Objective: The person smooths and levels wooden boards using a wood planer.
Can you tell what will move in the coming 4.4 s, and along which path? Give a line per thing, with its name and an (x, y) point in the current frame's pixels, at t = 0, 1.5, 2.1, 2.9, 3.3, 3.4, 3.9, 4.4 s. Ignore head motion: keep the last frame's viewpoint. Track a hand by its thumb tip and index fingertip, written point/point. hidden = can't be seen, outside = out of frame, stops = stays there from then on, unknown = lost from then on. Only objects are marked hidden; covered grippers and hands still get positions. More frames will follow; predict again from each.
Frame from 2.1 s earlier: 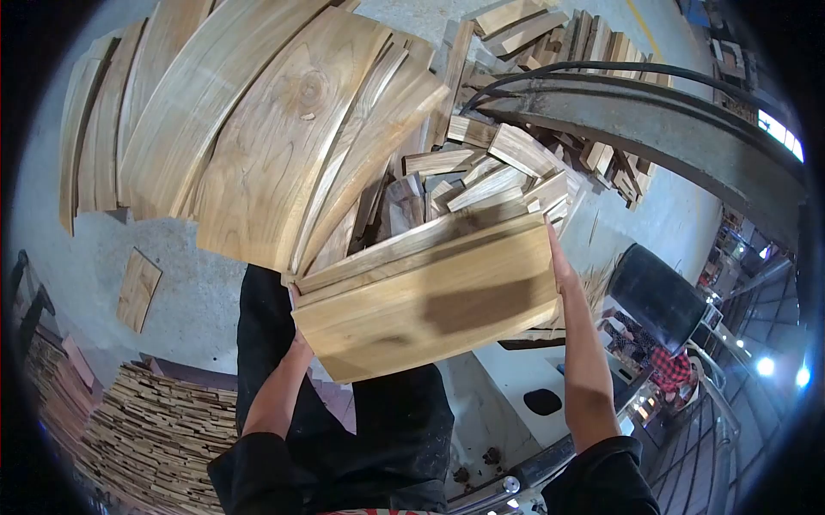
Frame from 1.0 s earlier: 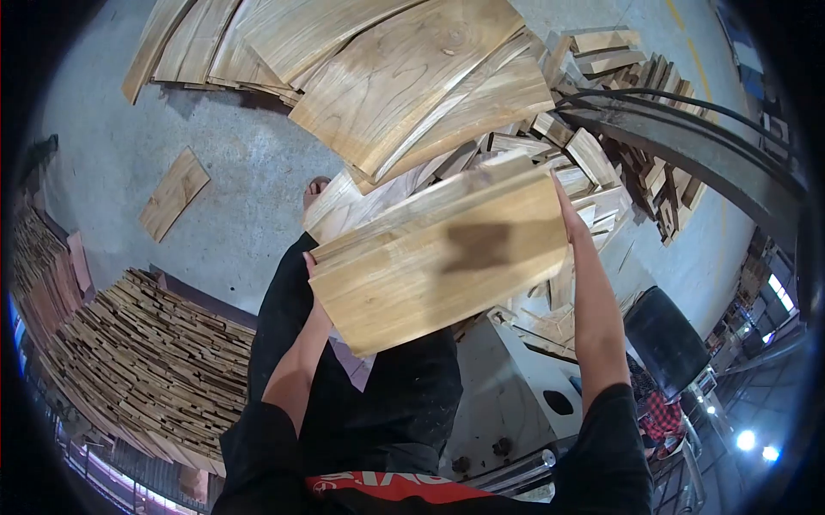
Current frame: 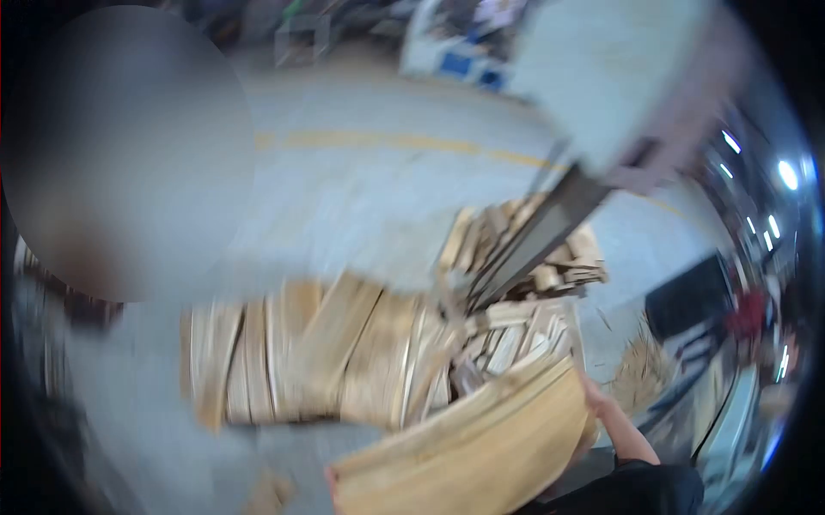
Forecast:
stack of wooden boards: (467, 444) (563, 468) outside hidden outside outside outside outside
wide golden wooden board: (474, 457) (619, 506) outside hidden hidden hidden hidden hidden
left hand: (333, 457)/(356, 444) (451, 438)/(466, 431) (585, 440)/(577, 422) unknown
right hand: (574, 369)/(557, 376) (670, 482)/(641, 481) unknown

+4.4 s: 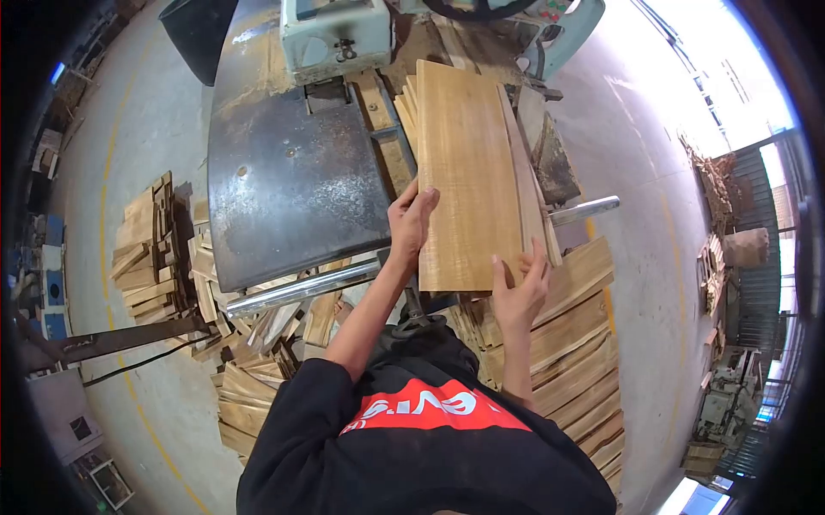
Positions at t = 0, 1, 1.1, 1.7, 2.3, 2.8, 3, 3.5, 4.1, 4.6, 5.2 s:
wide golden wooden board: (467, 178) (283, 227) (281, 224) (269, 154) (274, 98) (285, 102) (293, 98) stops
wide wooden board with round knot: (522, 174) (522, 174) (522, 174) (522, 174) (522, 174) (522, 174) (522, 174) (487, 170) (422, 203) (330, 226) (311, 212)
left hand: (430, 188)/(428, 170) (331, 323)/(285, 268) (329, 319)/(287, 268) (330, 250)/(289, 202) (314, 196)/(285, 151) (308, 216)/(276, 186) (301, 213)/(279, 192) (299, 210)/(283, 193) (360, 231)/(388, 234) (293, 261)/(309, 252) (312, 315)/(280, 266)
right hand: (495, 260)/(531, 240) (373, 299)/(360, 304) (373, 295)/(360, 303) (357, 238)/(350, 258) (342, 169)/(334, 182) (333, 134)/(319, 144) (318, 152)/(340, 137) (457, 237)/(497, 201) (373, 280)/(387, 250) (366, 275)/(389, 229) (349, 246)/(365, 217)

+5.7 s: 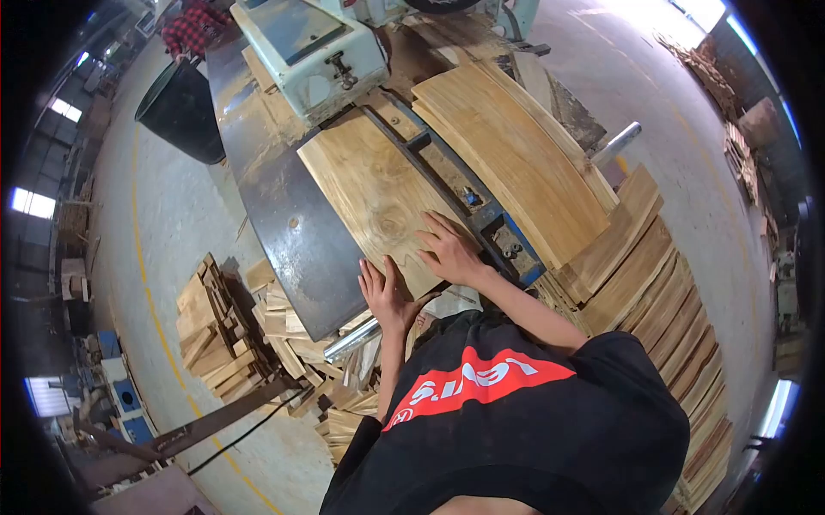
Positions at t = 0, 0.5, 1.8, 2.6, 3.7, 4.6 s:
wide wooden board with round knot: (380, 200) (350, 170) (319, 167) (297, 125) (206, 55) (206, 55)
long straight-grained wooden board: (511, 161) (511, 161) (511, 161) (511, 161) (505, 157) (452, 177)
left hand: (436, 292)/(387, 254) (409, 257)/(359, 220) (382, 228)/(338, 205) (365, 213)/(326, 189) (353, 210)/(335, 202) (507, 327)/(449, 261)
right hand: (422, 252)/(419, 232) (397, 208)/(393, 196) (381, 181)/(372, 172) (366, 162)/(362, 157) (514, 212)/(552, 160) (514, 192)/(475, 202)

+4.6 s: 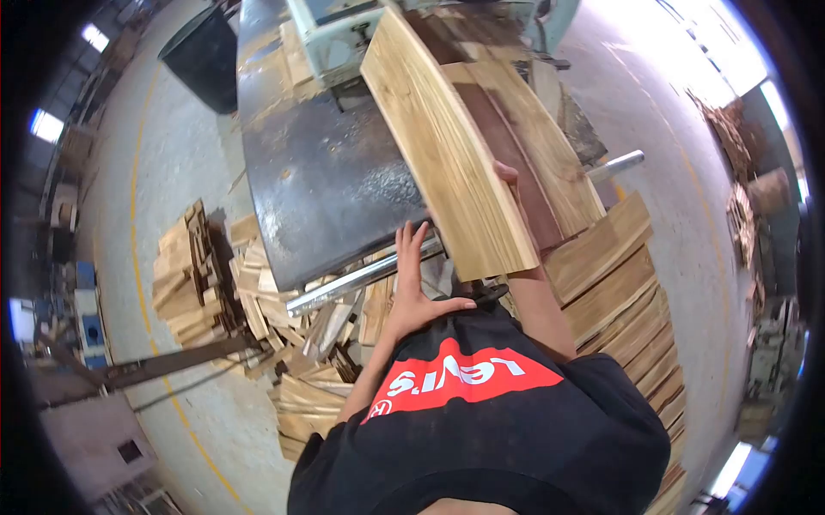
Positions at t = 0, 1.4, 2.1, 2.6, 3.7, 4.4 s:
long straight-grained wooden board: (445, 154) (373, 160) (363, 146) (369, 146) (373, 126) (343, 96)
left hand: (470, 304)/(423, 226) (417, 252)/(366, 212) (410, 238)/(361, 200) unknown
right hand: (497, 166)/(459, 172) (405, 203)/(404, 196) (399, 193)/(398, 187) (401, 193)/(400, 186) (399, 195)/(400, 182) (385, 177)/(392, 156)

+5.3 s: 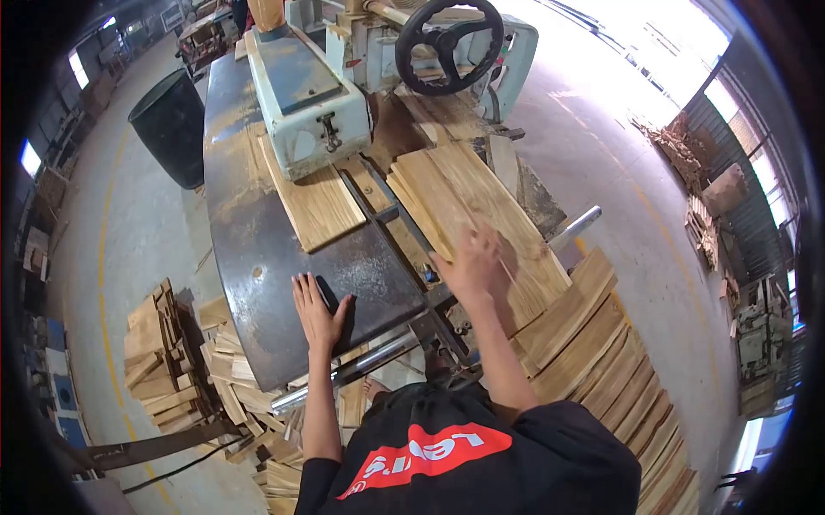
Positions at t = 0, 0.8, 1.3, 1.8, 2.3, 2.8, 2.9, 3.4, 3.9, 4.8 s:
narrow wooden plank: (454, 225) (375, 298) (365, 254) (350, 229) (344, 212) (331, 196) (329, 195) (325, 193) (326, 183) hidden
wide wooden board with wavy grain: (500, 221) (500, 221) (500, 221) (500, 221) (500, 221) (500, 221) (500, 221) (500, 221) (485, 225) (490, 242)
left hand: (347, 298)/(306, 274) (426, 390)/(373, 341) (416, 343)/(384, 303) (385, 308)/(362, 266) (372, 291)/(350, 247) (360, 265)/(335, 221) (359, 260)/(329, 219) (366, 290)/(335, 266) (359, 287)/(334, 268) (353, 291)/(333, 272)
right hand: (437, 255)/(465, 226) (388, 307)/(385, 299) (386, 308)/(382, 292) (364, 268)/(363, 254) (353, 248)/(352, 236) (337, 224)/(337, 212) (333, 220)/(334, 208) (330, 227)/(332, 204) (484, 265)/(523, 220) (528, 246)/(521, 243)

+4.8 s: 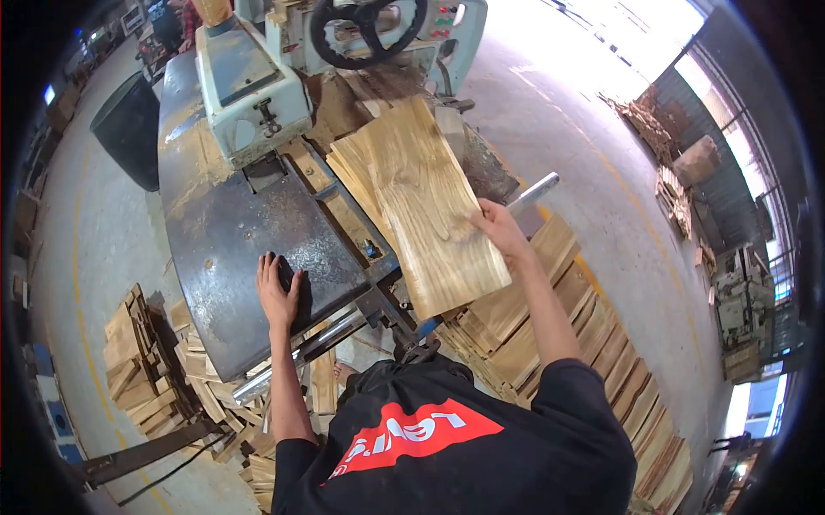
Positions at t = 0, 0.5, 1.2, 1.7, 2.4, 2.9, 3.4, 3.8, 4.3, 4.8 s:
wide wooden board with wavy grain: (432, 212) (345, 249) (296, 267) (293, 258) (274, 232) (269, 225) (261, 214) (250, 194) (240, 189) (235, 175)
left hand: (297, 273)/(276, 256) (385, 374)/(326, 308) (350, 365)/(296, 325) (341, 357)/(295, 312) (312, 313)/(269, 273) (311, 312)/(265, 269) (306, 301)/(261, 260) (289, 272)/(247, 235) (277, 254)/(238, 221) (282, 278)/(253, 254)
right hand: (468, 214)/(462, 210) (381, 261)/(379, 238) (338, 289)/(337, 266) (337, 307)/(330, 284) (308, 264)/(303, 245) (306, 261)/(300, 242) (301, 254)/(297, 235) (286, 224)/(283, 211) (278, 208)/(274, 197) (313, 213)/(317, 185)

